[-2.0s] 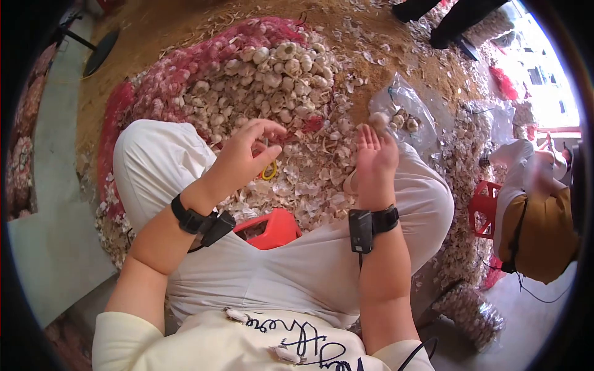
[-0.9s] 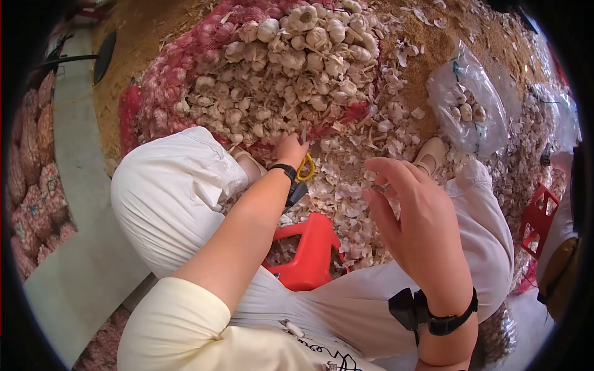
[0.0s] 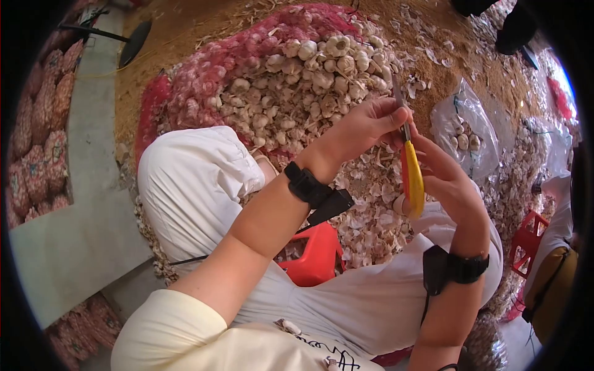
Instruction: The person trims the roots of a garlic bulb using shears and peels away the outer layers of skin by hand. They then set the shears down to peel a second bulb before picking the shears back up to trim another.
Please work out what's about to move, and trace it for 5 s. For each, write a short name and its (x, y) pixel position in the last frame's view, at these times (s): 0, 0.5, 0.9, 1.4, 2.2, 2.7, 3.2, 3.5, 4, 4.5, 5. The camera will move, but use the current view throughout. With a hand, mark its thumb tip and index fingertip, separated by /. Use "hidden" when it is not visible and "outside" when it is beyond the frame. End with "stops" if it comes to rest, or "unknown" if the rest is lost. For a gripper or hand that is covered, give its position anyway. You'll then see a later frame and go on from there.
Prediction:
shears with red and yellow handles: (408, 156) (445, 150) (426, 164) (432, 184) (318, 262) (372, 238) (323, 247) (317, 252) (321, 247) (352, 222) (361, 216)
large garlic bulb: (338, 45) (338, 45) (335, 48) (330, 94) (305, 231) (315, 245) (254, 208) (278, 213) (284, 202) (267, 197) (260, 220)
left hand: (405, 111)/(411, 128) (372, 68)/(366, 49) (338, 60)/(344, 43) (311, 51)/(354, 79) (300, 177)/(330, 218) (313, 215)/(341, 202) (235, 153)/(293, 188) (266, 178)/(303, 182) (288, 188)/(295, 162) (234, 151)/(295, 153) (227, 177)/(299, 167)
right hand: (419, 176)/(410, 136) (424, 154)/(427, 125) (416, 170)/(413, 131) (407, 159)/(410, 132) (322, 244)/(318, 214) (352, 205)/(366, 183) (312, 242)/(329, 202) (298, 244)/(322, 201) (297, 233)/(312, 213) (325, 216)/(350, 188) (334, 208)/(354, 185)

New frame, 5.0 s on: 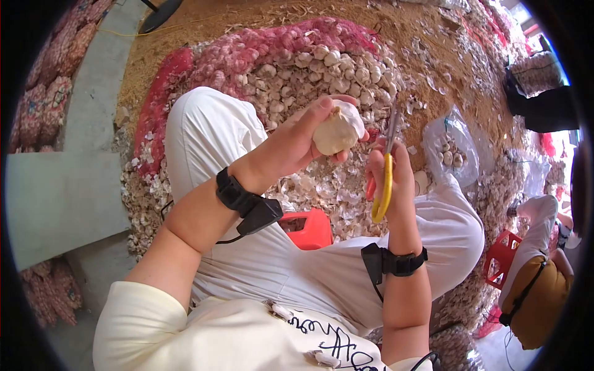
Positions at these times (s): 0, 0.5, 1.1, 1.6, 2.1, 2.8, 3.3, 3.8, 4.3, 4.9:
shears with red and yellow handles: (386, 162) (380, 160) (364, 147) (352, 137) stops
large garlic bulb: (337, 128) (344, 126) (345, 137) (351, 153) (352, 145) (355, 147) (356, 147) (356, 155) (361, 152) (379, 143)
left hand: (321, 92)/(359, 107) (352, 135)/(359, 112) (356, 144)/(367, 134) (354, 131)/(366, 152) (348, 129)/(358, 131) (347, 131)/(364, 128) (361, 161)/(365, 121) (354, 143)/(360, 127) (350, 142)/(350, 135) (323, 126)/(321, 121)
right hand: (364, 157)/(376, 147) (371, 167)/(388, 145) (364, 158)/(378, 124) (368, 157)/(372, 145) (352, 165)/(376, 134) (368, 150)/(381, 125) (366, 150)/(365, 127) (358, 159)/(368, 130) (361, 158)/(370, 129) (401, 148)/(391, 120)

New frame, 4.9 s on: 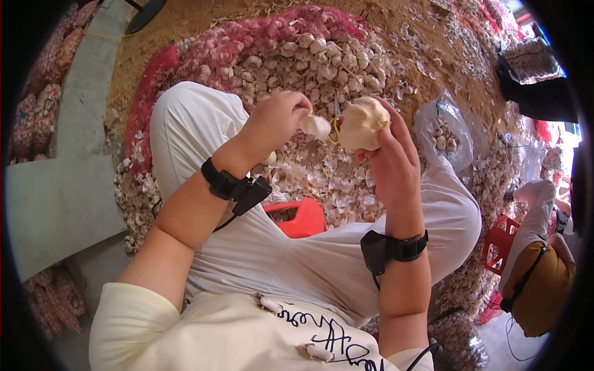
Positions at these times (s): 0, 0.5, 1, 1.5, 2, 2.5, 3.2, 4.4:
large garlic bulb: (363, 123) (350, 123) (363, 125) (344, 135) (346, 132) (344, 136) (450, 139) hidden
left hand: (307, 111)/(304, 107) (344, 125)/(348, 118) (329, 120)/(331, 117) (350, 151)/(353, 120) (348, 161)/(353, 94) (335, 131)/(339, 124) (336, 146)/(332, 142) (354, 72)/(355, 59)
right hand: (386, 127)/(375, 100) (371, 125)/(362, 105) (387, 126)/(370, 100) (386, 129)/(376, 115) (362, 143)/(356, 108) (340, 143)/(349, 111) (440, 148)/(430, 143) (383, 168)/(380, 154)

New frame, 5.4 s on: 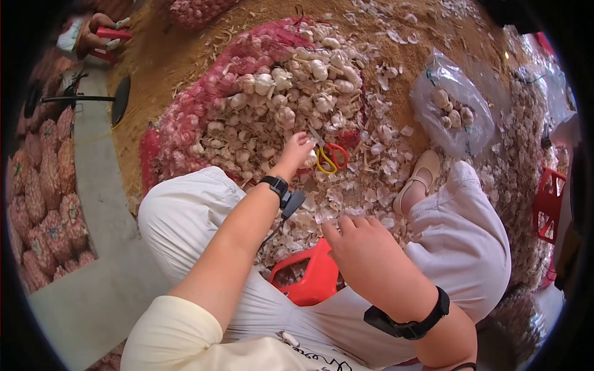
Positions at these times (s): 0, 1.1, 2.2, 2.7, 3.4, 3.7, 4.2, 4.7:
shears with red and yellow handles: (326, 153) (309, 243) (303, 251) (297, 253) (300, 250) (296, 256) (294, 254) (319, 211)
garlic bulb: (303, 148) (244, 236) (268, 255) (251, 246) (208, 233) (229, 238) (230, 238) (232, 254)
left hand: (317, 139)/(310, 134) (233, 200)/(262, 199) (275, 262)/(279, 232) (255, 274)/(252, 210) (191, 244)/(216, 200) (233, 269)/(242, 210) (224, 259)/(233, 204) (218, 270)/(239, 218)
right hand: (339, 252)/(339, 230) (331, 258)/(309, 213) (273, 257)/(270, 240) (276, 259)/(269, 226) (287, 264)/(287, 232) (273, 268)/(279, 232) (268, 265)/(282, 239) (314, 213)/(320, 179)

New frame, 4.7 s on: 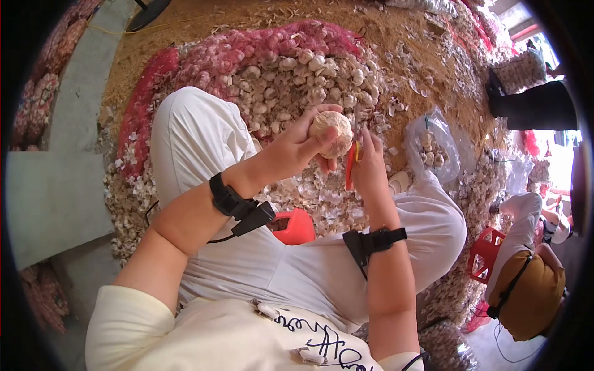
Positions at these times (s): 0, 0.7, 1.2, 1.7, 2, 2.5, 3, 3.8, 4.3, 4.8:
shears with red and yellow handles: (354, 156) hidden hidden hidden hidden (321, 155) stops
garlic bulb: (330, 134) (338, 144) (339, 154) (342, 165) (364, 150) (346, 148) (347, 144) stops
left hand: (333, 133)/(340, 115) (343, 149)/(350, 126) (325, 130)/(336, 128) (326, 138)/(334, 139) (333, 150)/(333, 126) (342, 166)/(350, 127) (341, 158)/(343, 126) (346, 160)/(346, 119) (331, 148)/(326, 138) (330, 143)/(327, 136)
right hand: (347, 157)/(363, 134) (355, 151)/(358, 142) (360, 149)/(343, 132) (363, 147)/(336, 141) (396, 142)/(369, 127) (354, 159)/(358, 129) (364, 159)/(361, 131) (350, 156)/(353, 131) (339, 156)/(357, 141) (336, 156)/(357, 142)

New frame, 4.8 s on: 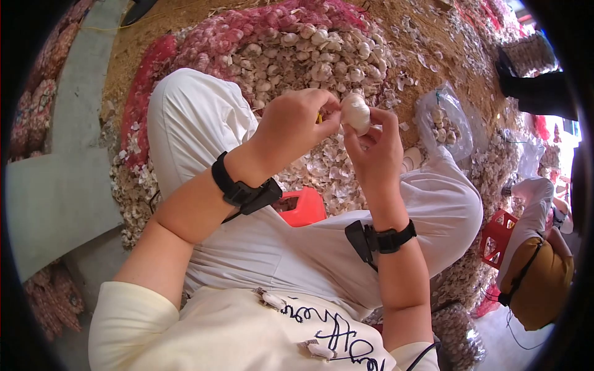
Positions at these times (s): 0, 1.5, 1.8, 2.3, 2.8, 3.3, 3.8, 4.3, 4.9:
garlic bulb: (355, 114) (349, 125) (356, 121) (362, 118) (356, 124) (350, 110) (355, 111) (363, 115) (359, 119)
left hand: (337, 114)/(333, 107) (324, 120)/(346, 94) (340, 128)/(354, 98) (341, 121)/(343, 113) (351, 112)/(358, 108) (356, 135)/(354, 89) (360, 143)/(360, 89) (353, 132)/(358, 94) (339, 114)/(341, 104)
right hand: (344, 128)/(366, 112) (349, 138)/(359, 115) (357, 133)/(364, 111) (376, 120)/(369, 99) (386, 120)/(360, 96) (373, 123)/(375, 115) (372, 127)/(375, 120) (374, 126)/(374, 93) (351, 131)/(368, 97)

